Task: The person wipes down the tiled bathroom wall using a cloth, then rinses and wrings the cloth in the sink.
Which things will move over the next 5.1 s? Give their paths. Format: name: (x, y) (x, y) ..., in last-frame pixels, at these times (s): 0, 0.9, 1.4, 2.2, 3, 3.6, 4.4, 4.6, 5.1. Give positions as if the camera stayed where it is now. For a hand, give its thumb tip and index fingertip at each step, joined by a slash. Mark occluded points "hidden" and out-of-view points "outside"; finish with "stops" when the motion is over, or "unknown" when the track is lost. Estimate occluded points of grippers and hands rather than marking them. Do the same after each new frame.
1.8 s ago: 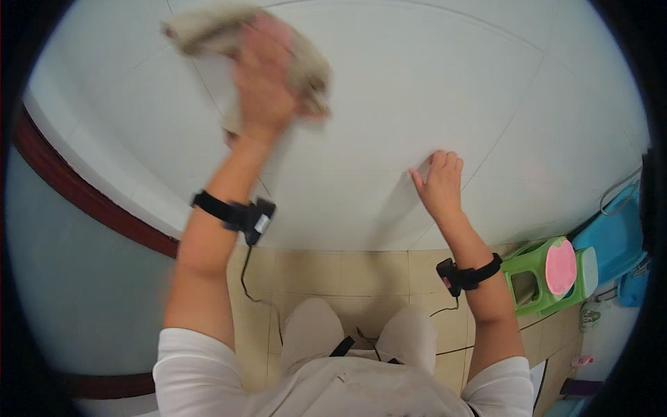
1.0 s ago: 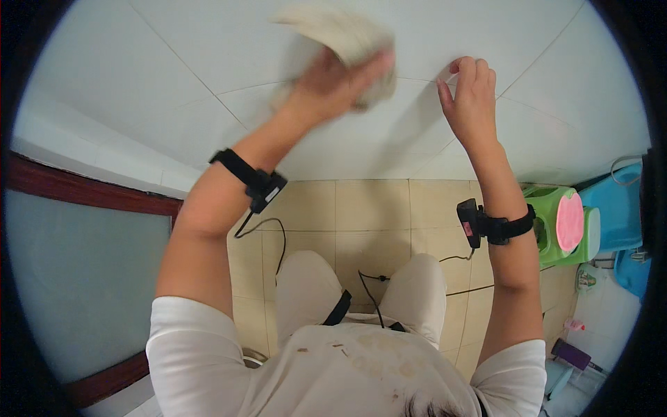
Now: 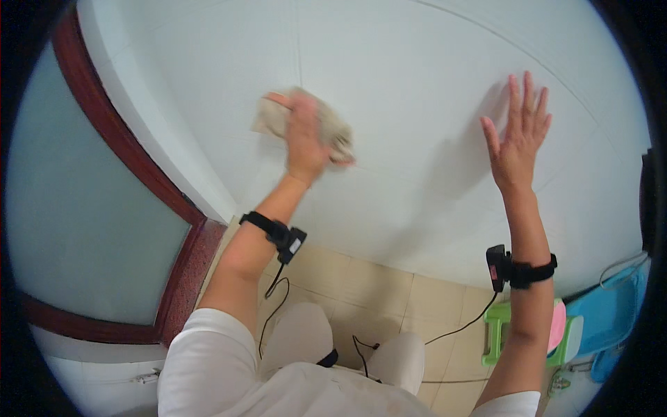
beige cleaning cloth: (311, 123) (229, 126) (224, 138) (199, 81) (202, 64) (336, 147) (373, 136) (362, 184) (357, 254)
left hand: (330, 135)/(314, 100) (256, 129)/(233, 113) (224, 138)/(213, 109) (221, 86)/(197, 57) (215, 53)/(176, 35) (318, 172)/(356, 151) (370, 155)/(383, 139) (356, 199)/(373, 186) (349, 234)/(355, 224)
right hand: (489, 114)/(516, 79) (500, 118)/(537, 90) unknown

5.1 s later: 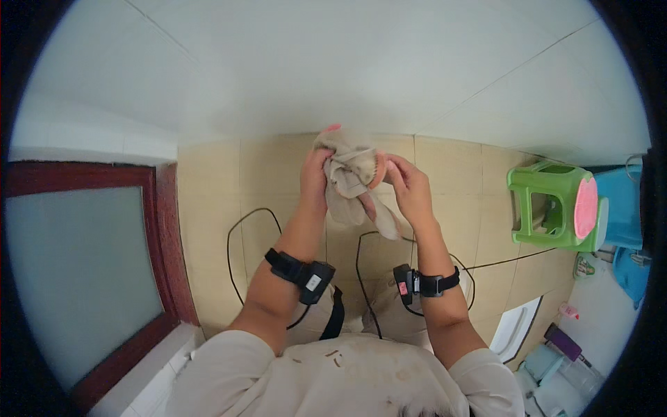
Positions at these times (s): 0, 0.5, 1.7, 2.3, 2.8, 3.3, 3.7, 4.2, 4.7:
beige cleaning cloth: (352, 175) (343, 177) (352, 181) (354, 175) (367, 186) (330, 136) (300, 80) (377, 54) (335, 77)
left hand: (330, 151)/(336, 129) (322, 157)/(325, 144) (339, 160)/(340, 146) (342, 159)/(343, 144) (396, 202)/(395, 183) (324, 126)/(340, 104) (297, 103)/(321, 96) (393, 13)/(429, 10) (336, 92)/(346, 89)
right hand: (389, 167)/(388, 157) (377, 174)/(368, 175) (375, 177)/(374, 177) (386, 169)/(386, 158) (382, 171)/(362, 166) (385, 159)/(378, 154) (373, 175)/(368, 173) (361, 175)/(358, 171) (361, 177)/(360, 174)

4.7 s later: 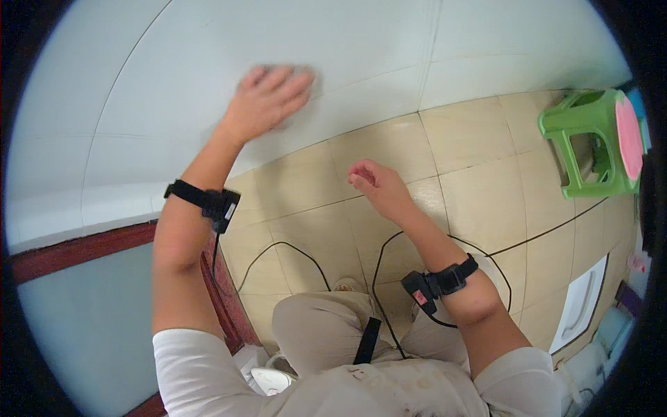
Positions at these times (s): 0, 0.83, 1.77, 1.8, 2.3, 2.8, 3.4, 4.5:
beige cleaning cloth: (281, 89) outside (359, 92) (357, 87) (400, 67) (414, 49) (277, 134) (367, 174)
left hand: (289, 101)/(297, 95) outside (356, 107)/(375, 100) (353, 107)/(371, 101) (403, 82)/(429, 72) (412, 69)/(435, 60) (278, 146)/(285, 138) (362, 151)/(367, 135)
right hand: (353, 177)/(354, 174) (353, 183)/(355, 179) (358, 179)/(360, 176) (357, 179)/(359, 176) (362, 177)/(363, 173) (351, 183)/(353, 179) (362, 189)/(363, 182) (380, 165)/(378, 153)

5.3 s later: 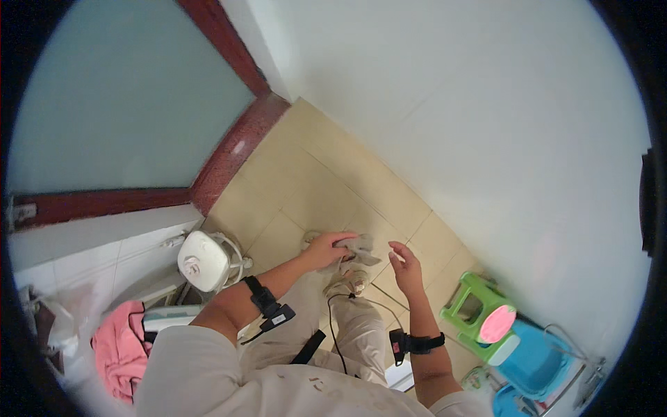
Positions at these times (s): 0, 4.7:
beige cleaning cloth: (356, 250) outside
left hand: (348, 251)/(354, 238) outside

